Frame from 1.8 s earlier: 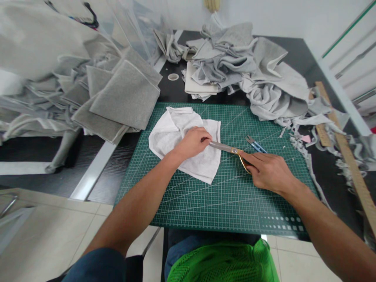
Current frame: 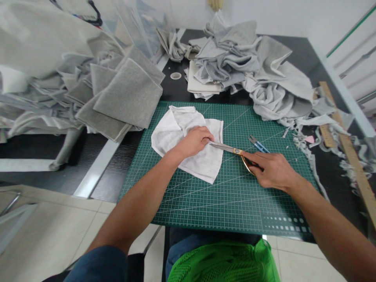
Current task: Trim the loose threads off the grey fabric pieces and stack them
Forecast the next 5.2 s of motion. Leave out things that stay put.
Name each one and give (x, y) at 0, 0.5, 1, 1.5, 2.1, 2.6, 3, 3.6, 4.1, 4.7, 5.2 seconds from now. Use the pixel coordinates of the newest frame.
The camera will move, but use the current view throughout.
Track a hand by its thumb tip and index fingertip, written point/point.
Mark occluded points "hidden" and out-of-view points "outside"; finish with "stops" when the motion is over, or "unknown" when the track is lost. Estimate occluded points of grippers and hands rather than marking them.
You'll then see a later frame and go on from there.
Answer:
light grey fabric piece: (189, 143) (189, 143) (189, 143) (189, 142) (188, 138) (195, 143) (203, 149) (205, 156) (204, 162) (199, 165) (203, 167)
large gold-handled scissors: (237, 151) (237, 151) (238, 151) (240, 150) (249, 134) (237, 124) (242, 126) (254, 124) (249, 126) (239, 132) (234, 136)
left hand: (209, 139)/(215, 143) (208, 138)/(216, 141) (208, 139)/(215, 142) (210, 147)/(216, 142) (215, 140)/(214, 140) (229, 147)/(226, 148) (198, 138)/(203, 138) (191, 143)/(191, 148) (221, 155)/(228, 152) (221, 148)/(219, 154) (223, 146)/(219, 145)
right hand: (252, 166)/(241, 153) (251, 165)/(240, 152) (253, 165)/(241, 152) (255, 165)/(243, 152) (248, 153)/(249, 135) (230, 148)/(240, 123) (236, 151)/(242, 127) (247, 148)/(254, 126) (242, 151)/(249, 127) (235, 158)/(238, 135) (234, 163)/(233, 140)

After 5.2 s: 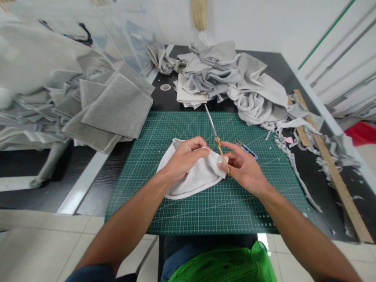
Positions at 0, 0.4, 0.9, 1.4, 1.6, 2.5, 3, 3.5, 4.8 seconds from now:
light grey fabric piece: (191, 172) (181, 160) (183, 163) (182, 163) (181, 163) stops
large gold-handled scissors: (218, 142) (224, 145) (216, 149) (217, 149) (216, 150) (215, 154) (215, 153) (215, 152) (220, 153)
left hand: (209, 152)/(205, 151) (197, 141)/(192, 134) (197, 145)/(193, 132) (194, 144)/(192, 132) (193, 144)/(191, 131) (192, 144)/(190, 131) (191, 144)/(188, 130) stops
right hand: (219, 166)/(218, 145) (229, 167)/(224, 145) (223, 171)/(221, 147) (227, 170)/(222, 148) (228, 171)/(221, 149) (226, 176)/(219, 153) (227, 175)/(220, 153) (227, 173)/(220, 153) (226, 172)/(219, 151)

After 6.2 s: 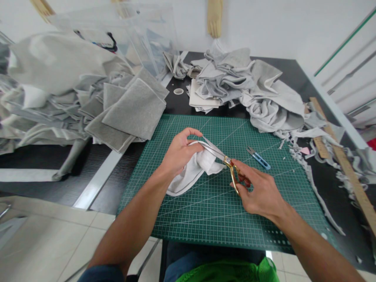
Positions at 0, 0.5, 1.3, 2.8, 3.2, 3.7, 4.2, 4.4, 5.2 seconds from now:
light grey fabric piece: (192, 168) (192, 167) (192, 168) (191, 167) (192, 169) (195, 169) (200, 170) stops
large gold-handled scissors: (228, 161) (228, 161) (227, 162) (238, 142) stops
small blue thread snips: (259, 159) (259, 159) (259, 159) (256, 153) (232, 151) (231, 155) (234, 156) stops
left hand: (204, 148)/(202, 136) (205, 148)/(202, 136) (206, 148)/(202, 138) (214, 147)/(214, 149) (214, 147)/(215, 147) (215, 146)/(217, 146) (218, 149)/(221, 149) stops
right hand: (240, 185)/(232, 161) (241, 184)/(233, 162) (238, 184)/(230, 162) (259, 155)/(258, 154) (228, 153)/(229, 140) (228, 159)/(227, 147) (230, 159)/(227, 147) (230, 159)/(226, 147) (232, 158)/(226, 149)

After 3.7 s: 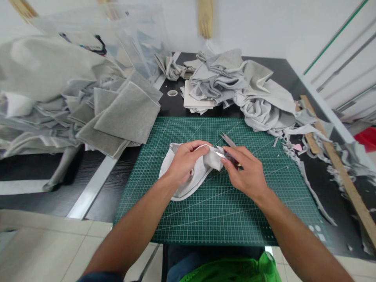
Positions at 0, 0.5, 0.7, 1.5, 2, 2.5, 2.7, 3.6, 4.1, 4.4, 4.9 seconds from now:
left hand: (211, 148)/(212, 148) (214, 151)/(217, 150) (214, 151)/(217, 150) (215, 152)/(218, 150) (215, 151)/(217, 150) (214, 151)/(217, 151) (215, 152)/(218, 150) (216, 153)/(218, 151) (217, 154)/(220, 152) stops

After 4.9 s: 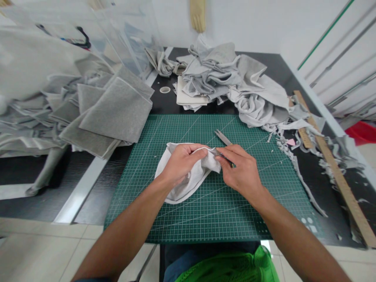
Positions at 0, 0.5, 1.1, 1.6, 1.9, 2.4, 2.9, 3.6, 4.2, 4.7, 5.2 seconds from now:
left hand: (210, 151)/(214, 151) (211, 151)/(214, 151) (212, 153)/(215, 152) (212, 154)/(216, 152) (212, 154)/(217, 153) (211, 155)/(216, 154) (212, 156)/(215, 155) (205, 159)/(203, 160) (209, 156)/(208, 155) (205, 150)/(205, 149) (205, 149)/(205, 147)
right hand: (220, 157)/(214, 151) (221, 157)/(214, 152) (220, 157)/(214, 151) (219, 158)/(214, 152) (220, 158)/(214, 153) (220, 158)/(214, 154) (212, 161)/(217, 154) (223, 163)/(222, 161) (215, 160)/(218, 159) (218, 160)/(215, 152) (221, 157)/(219, 150)

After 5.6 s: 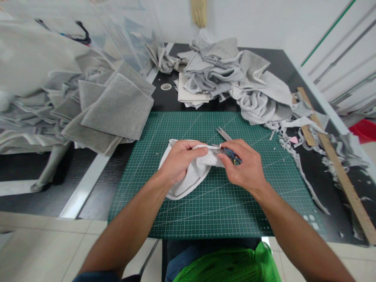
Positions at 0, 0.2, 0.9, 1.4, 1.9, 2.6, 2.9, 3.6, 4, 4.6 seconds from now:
left hand: (211, 151)/(212, 149) (211, 152)/(213, 150) (212, 154)/(213, 154) stops

